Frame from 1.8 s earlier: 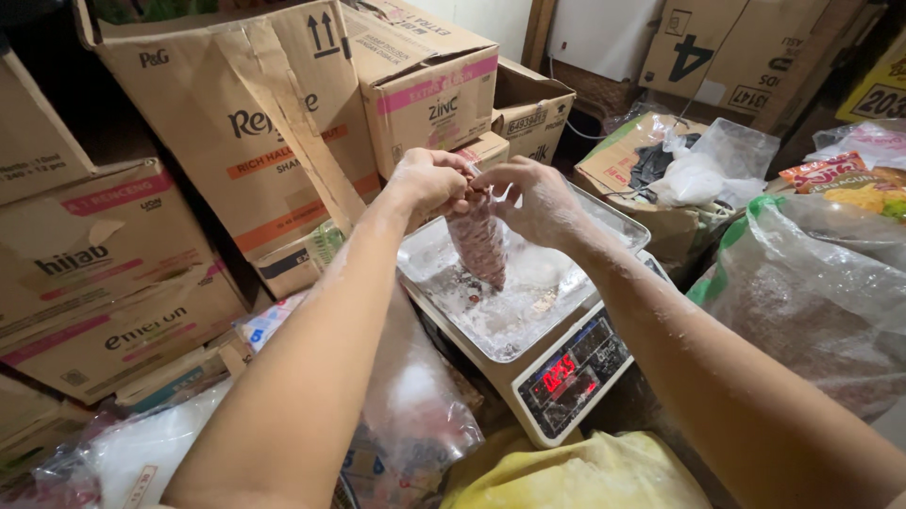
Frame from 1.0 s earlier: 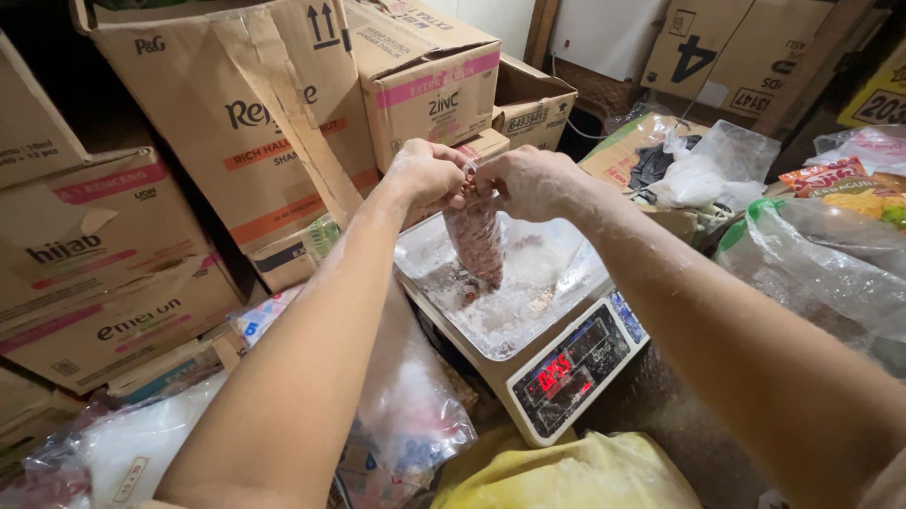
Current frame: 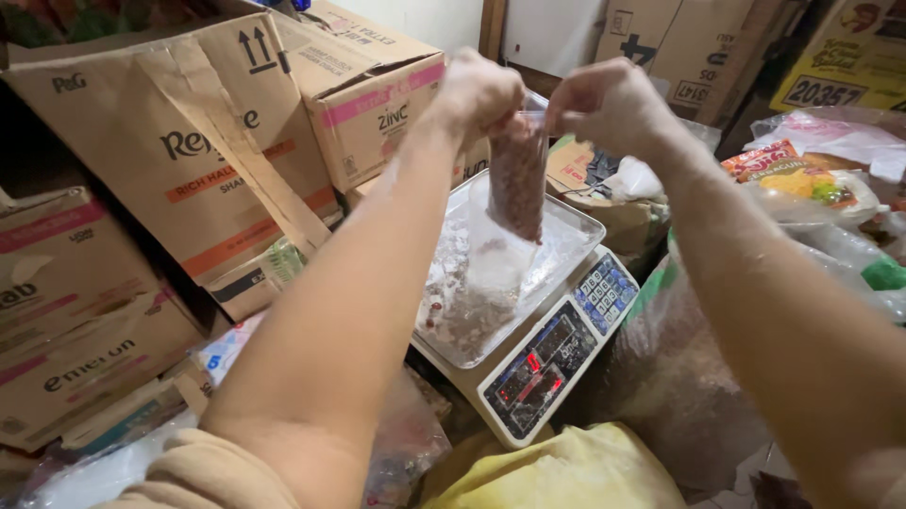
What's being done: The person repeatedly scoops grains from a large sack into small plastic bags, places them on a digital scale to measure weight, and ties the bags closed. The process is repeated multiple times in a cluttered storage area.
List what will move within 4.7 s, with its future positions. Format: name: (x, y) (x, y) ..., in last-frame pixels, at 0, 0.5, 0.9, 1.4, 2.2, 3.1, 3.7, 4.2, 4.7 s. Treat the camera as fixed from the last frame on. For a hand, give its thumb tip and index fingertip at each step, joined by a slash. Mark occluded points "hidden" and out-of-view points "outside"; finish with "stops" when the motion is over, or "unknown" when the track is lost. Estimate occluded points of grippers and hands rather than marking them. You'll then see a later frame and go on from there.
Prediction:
small clear plastic bag of peanuts: (518, 174) (519, 189) (513, 162) (498, 222) (499, 206) (498, 208) hidden hidden (515, 208)
left hand: (511, 95)/(514, 103) (496, 139)/(501, 137) (507, 89)/(513, 84) (498, 173)/(508, 163) (494, 133)/(494, 130) (531, 215)/(484, 163) (533, 196)/(467, 131) (521, 186)/(510, 151) (676, 155)/(670, 121)
right hand: (555, 122)/(551, 117) (547, 138)/(543, 131) (551, 107)/(546, 104) (530, 187)/(528, 179) (521, 152)/(511, 142) (465, 150)/(493, 160) (474, 129)/(479, 152) (535, 108)/(548, 135) (700, 73)/(709, 106)

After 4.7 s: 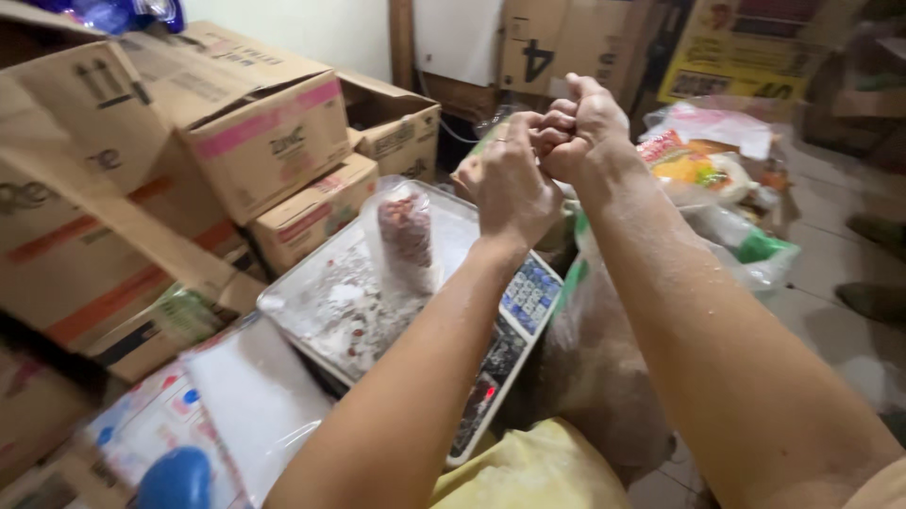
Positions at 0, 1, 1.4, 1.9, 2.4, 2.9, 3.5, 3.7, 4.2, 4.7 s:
left hand: (553, 158)/(543, 126) (597, 191)/(607, 179) (457, 155)/(460, 115) (381, 201)/(342, 179) (418, 225)/(351, 185) (433, 236)/(391, 196) (433, 226)/(366, 185) (432, 237)/(395, 196) (429, 230)/(358, 161) (425, 216)/(361, 154)
right hand: (572, 74)/(583, 106) (605, 151)/(608, 154) (488, 160)/(492, 169) (371, 168)/(378, 166) (345, 181)/(377, 190) (336, 188)/(369, 194) (363, 152)/(374, 180) (387, 133)/(396, 172) (422, 98)/(430, 138) (429, 95)/(437, 134)

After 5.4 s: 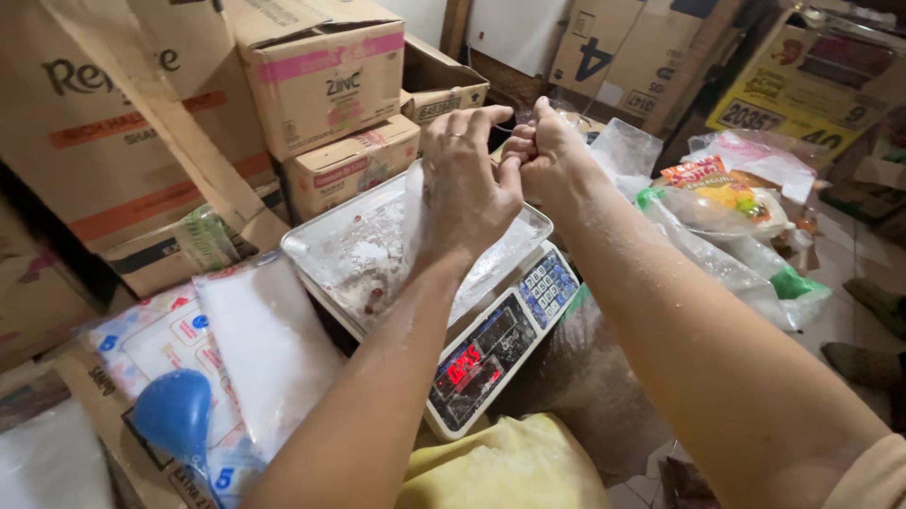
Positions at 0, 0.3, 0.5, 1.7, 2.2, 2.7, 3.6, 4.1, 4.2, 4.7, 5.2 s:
small clear plastic bag of peanuts: (454, 206) (454, 206) (454, 206) (454, 206) (446, 207) (439, 212) (449, 207) (449, 207) (449, 207) (449, 207) (440, 219)
left hand: (504, 160)/(499, 118) (580, 156)/(579, 124) (625, 177)/(630, 148) (477, 153)/(482, 138) (424, 186)/(409, 146) (426, 191)/(409, 146) (518, 162)/(525, 144) (669, 236)/(688, 214) (684, 251)/(701, 226) (600, 190)/(598, 153) (449, 173)/(421, 151)
right hand: (546, 93)/(537, 126) (607, 106)/(593, 134) (694, 113)/(671, 153) (494, 153)/(490, 158) (443, 161)/(435, 158) (431, 181)/(431, 169) (539, 163)/(528, 156) (706, 250)/(714, 242) (712, 253)/(711, 243) (608, 167)/(600, 162) (448, 196)/(462, 194)

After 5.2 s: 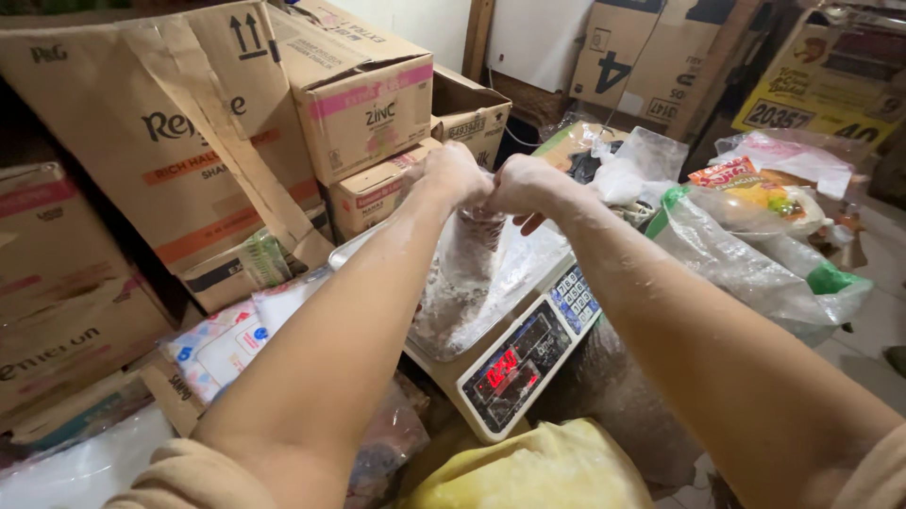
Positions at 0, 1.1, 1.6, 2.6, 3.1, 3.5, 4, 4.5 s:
small clear plastic bag of peanuts: (478, 229) (478, 236) (478, 236) (473, 235) (482, 220) (481, 181) (471, 170) (518, 201)
left hand: (485, 187)/(457, 169) (462, 169)/(448, 157) (435, 209)/(450, 199) (482, 208)/(483, 204) (488, 244)/(451, 159) (507, 204)/(474, 144) (495, 186)/(482, 138) (535, 223)/(532, 170)
right hand: (485, 208)/(497, 206) (539, 158)/(509, 171) (516, 227)/(518, 215) (475, 227)/(476, 221) (497, 188)/(480, 205) (511, 133)/(490, 155) (513, 125)/(492, 150) (575, 189)/(556, 228)

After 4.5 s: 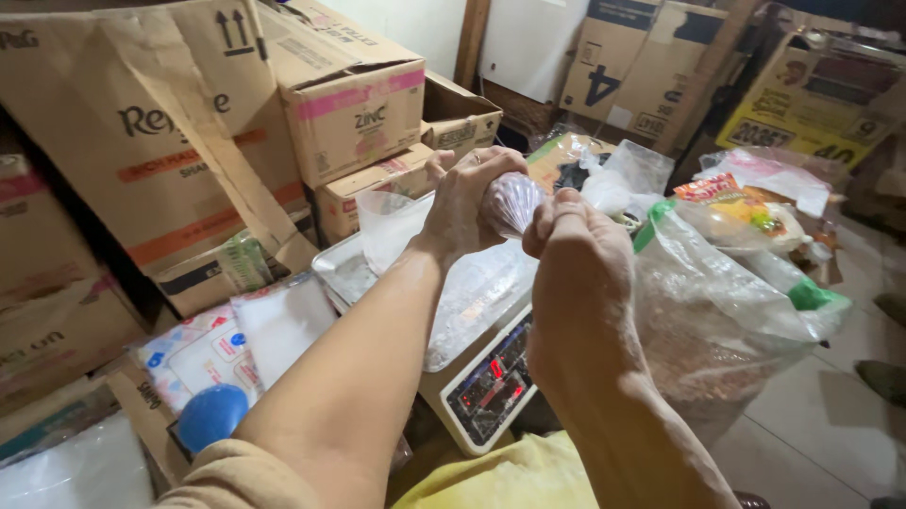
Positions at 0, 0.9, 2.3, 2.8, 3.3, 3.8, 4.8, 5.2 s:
small clear plastic bag of peanuts: (510, 206) (474, 286) (450, 278) (463, 284) stops
left hand: (526, 229)/(524, 175) (495, 223)/(491, 217) (465, 168)/(465, 173) (398, 322)/(402, 291) (396, 324)/(403, 312) (417, 322)/(411, 311) (484, 242)/(484, 224) (475, 208)/(476, 206)
right hand: (567, 197)/(549, 235) (488, 156)/(474, 189) (477, 196)/(477, 192) (478, 209)/(480, 214) (478, 209)/(480, 218) (476, 218)/(474, 224) (476, 206)/(483, 209) (492, 204)/(492, 198)

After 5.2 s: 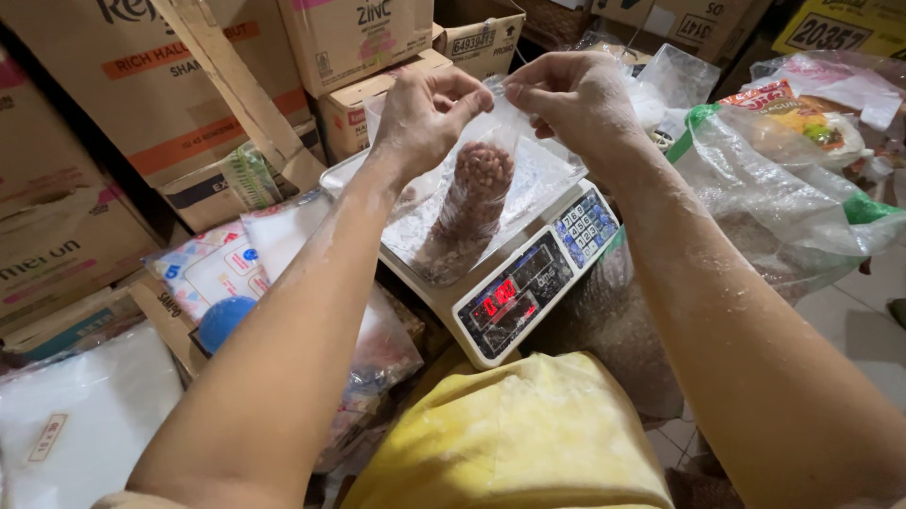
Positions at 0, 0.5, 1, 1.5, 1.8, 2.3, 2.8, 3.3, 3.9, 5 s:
small clear plastic bag of peanuts: (476, 191) (476, 191) (489, 196) (504, 215) (513, 217) (500, 213) (481, 215) (461, 218) (492, 217) (680, 115)
left hand: (486, 100)/(487, 100) (488, 121)/(489, 97) (516, 145)/(534, 163) (534, 162)/(548, 171) (535, 130)/(544, 165) (541, 169)/(538, 161) (524, 173)/(530, 163) (522, 180)/(487, 177) (516, 131)/(532, 147) (563, 16)/(547, 12)
right hand: (504, 92)/(504, 87) (496, 88)/(498, 91) (503, 88)/(500, 112) (511, 65)/(512, 91) (553, 114)/(533, 110) (561, 87)/(523, 108) (516, 138)/(493, 161) (520, 100)/(501, 126) (571, 104)/(526, 55) (592, 68)/(583, 61)

